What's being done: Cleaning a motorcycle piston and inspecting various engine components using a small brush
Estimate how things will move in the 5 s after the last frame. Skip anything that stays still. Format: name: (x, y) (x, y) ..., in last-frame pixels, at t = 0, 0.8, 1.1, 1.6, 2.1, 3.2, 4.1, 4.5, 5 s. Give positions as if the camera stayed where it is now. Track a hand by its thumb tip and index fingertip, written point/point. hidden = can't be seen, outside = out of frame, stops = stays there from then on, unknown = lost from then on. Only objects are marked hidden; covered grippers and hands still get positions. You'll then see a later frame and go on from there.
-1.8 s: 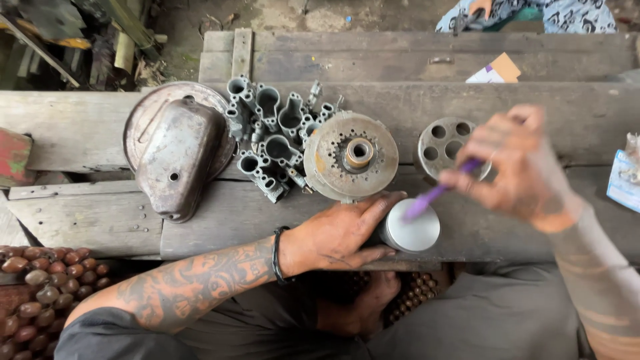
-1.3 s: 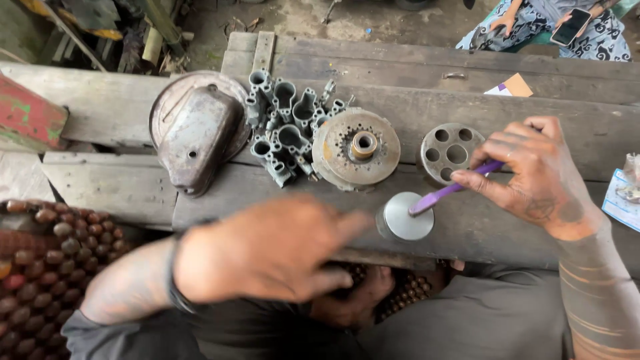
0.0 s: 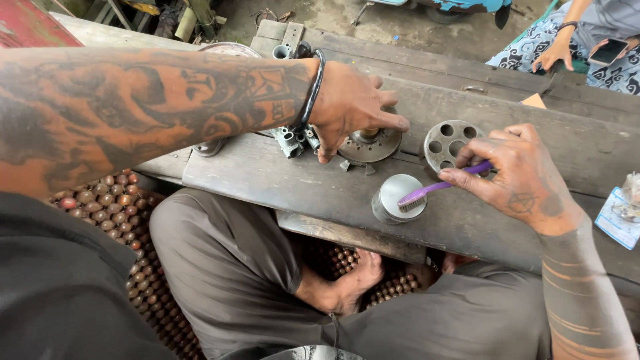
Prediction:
purple toothbrush: (452, 182) (453, 188) (459, 192) (460, 192) (459, 192) (458, 194) (466, 178) (460, 165) (453, 189)
left hand: (312, 158)/(406, 130) (314, 148)/(387, 128) (324, 147)/(392, 127) (336, 170)/(407, 117) (331, 161)/(400, 121) (339, 171)/(389, 111) (366, 154)/(394, 54) (362, 245)/(369, 229) (371, 256)/(385, 242)
right hand: (442, 178)/(464, 174) (445, 185)/(465, 176) (453, 188)/(471, 180) (452, 190)/(466, 180) (451, 190)/(465, 180) (450, 191)/(464, 183) (460, 173)/(474, 171) (451, 167)/(466, 165) (447, 190)/(460, 182)

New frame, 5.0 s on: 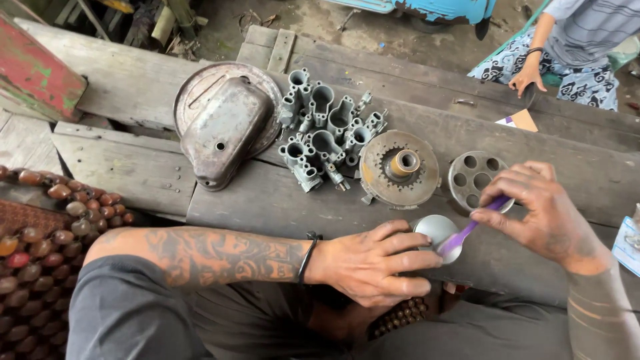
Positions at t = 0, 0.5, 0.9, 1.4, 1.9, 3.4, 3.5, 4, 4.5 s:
purple toothbrush: (482, 217) (498, 198) (487, 207) (486, 208) (482, 208) (482, 205) (472, 226) (474, 212) (506, 159)
left hand: (405, 291)/(424, 278) (392, 271)/(408, 265) (360, 187)/(389, 123) (363, 197)/(391, 126) (389, 223)/(393, 127) (422, 293)/(420, 274) (415, 285)/(412, 259) (404, 262)/(406, 213) (366, 168)/(372, 140)
right hand: (477, 218)/(489, 210) (492, 201)/(505, 193) (484, 205)/(498, 198) (483, 206)/(497, 199) (480, 205)/(492, 198) (475, 204)/(493, 200) (468, 219)/(485, 211) (472, 205)/(486, 203) (516, 154)/(481, 135)

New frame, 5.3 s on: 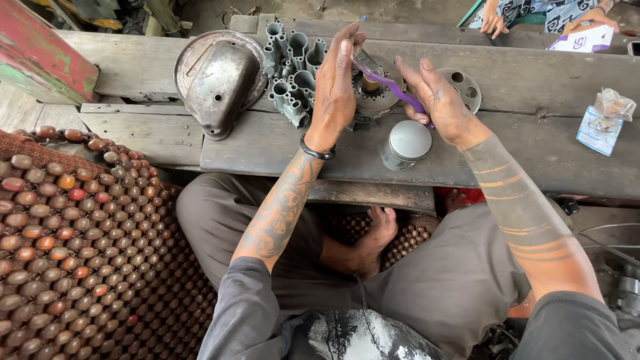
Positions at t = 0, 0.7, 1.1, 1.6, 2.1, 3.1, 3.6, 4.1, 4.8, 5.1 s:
purple toothbrush: (394, 89) (390, 93) (495, 57) (495, 87) (495, 96) (462, 128) (455, 131) (474, 129) (475, 128) (482, 125)
left hand: (344, 47)/(358, 25) (329, 47)/(356, 28) (325, 71)/(327, 39) (405, 179)/(395, 152) (409, 176)/(390, 123) (407, 173)/(396, 125) stops
right hand: (427, 62)/(391, 63) (426, 69)/(391, 63) (506, 45)/(485, 39) (503, 83)/(486, 81) (487, 103)/(479, 98) (445, 129)/(452, 131) (441, 129)/(451, 132) (452, 131)/(463, 134) (455, 132)/(463, 135) (460, 125)/(469, 130)

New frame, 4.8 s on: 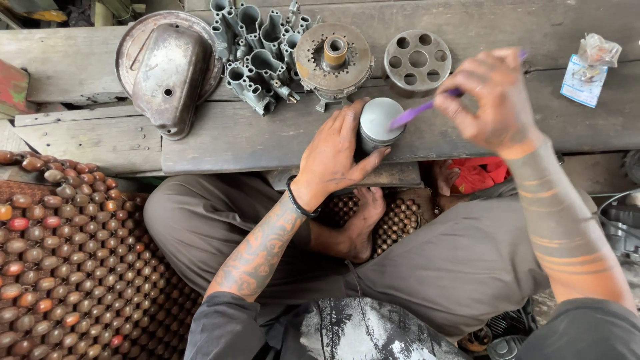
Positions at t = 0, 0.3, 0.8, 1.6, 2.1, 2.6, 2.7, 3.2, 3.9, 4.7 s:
purple toothbrush: (452, 94) (460, 89) (429, 115) (442, 97) (442, 93) (433, 98) (451, 87) (424, 113) (424, 113) (438, 105)
right hand: (432, 100)/(441, 103) (436, 92)/(446, 97) (420, 111)/(429, 113) (428, 95)/(436, 99) (423, 97)/(428, 99) (416, 98)/(423, 98) (425, 88)/(433, 88) (413, 107)/(421, 107) (412, 110)/(421, 109) (421, 106)/(431, 107)

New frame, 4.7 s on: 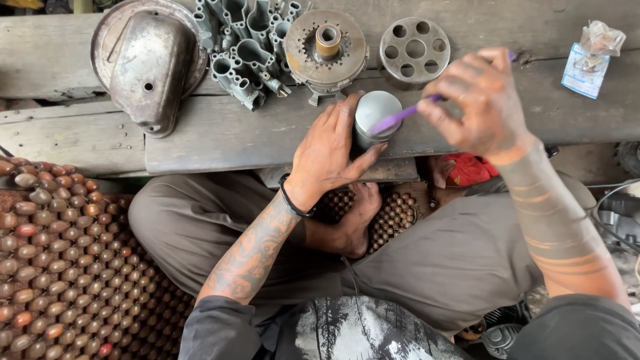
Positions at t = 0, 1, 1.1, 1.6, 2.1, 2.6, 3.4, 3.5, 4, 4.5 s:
purple toothbrush: (436, 99) (442, 88) (455, 80) (426, 106) (453, 77) (429, 102) (476, 45) (488, 35) (462, 33) (460, 37)
right hand: (418, 100)/(428, 102) (425, 91)/(436, 91) (431, 82)/(441, 86) (414, 102)/(423, 104) (433, 82)/(441, 84) (415, 103)/(425, 102) (466, 43)/(475, 40) (471, 33)/(481, 31) (450, 30)/(459, 28) (448, 35)/(458, 32)

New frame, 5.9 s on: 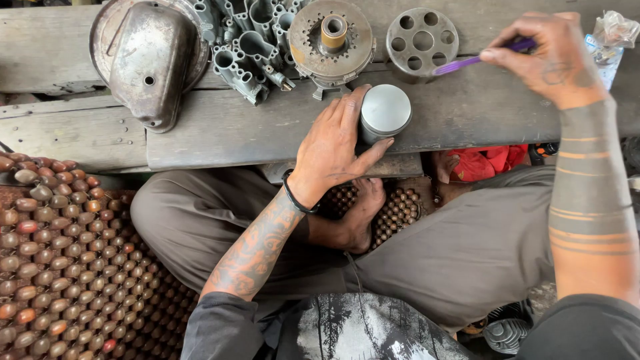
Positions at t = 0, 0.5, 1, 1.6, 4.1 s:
purple toothbrush: (490, 55) (505, 34) (451, 16) (488, 62) hidden
left hand: (389, 140)/(366, 88) (388, 139)/(368, 87) (388, 139)/(366, 87) (387, 140)/(365, 88) (461, 114)/(443, 45)
right hand: (485, 54)/(492, 46) (503, 31)/(509, 26) (440, 14)/(450, 8) (486, 60)/(492, 55) unknown

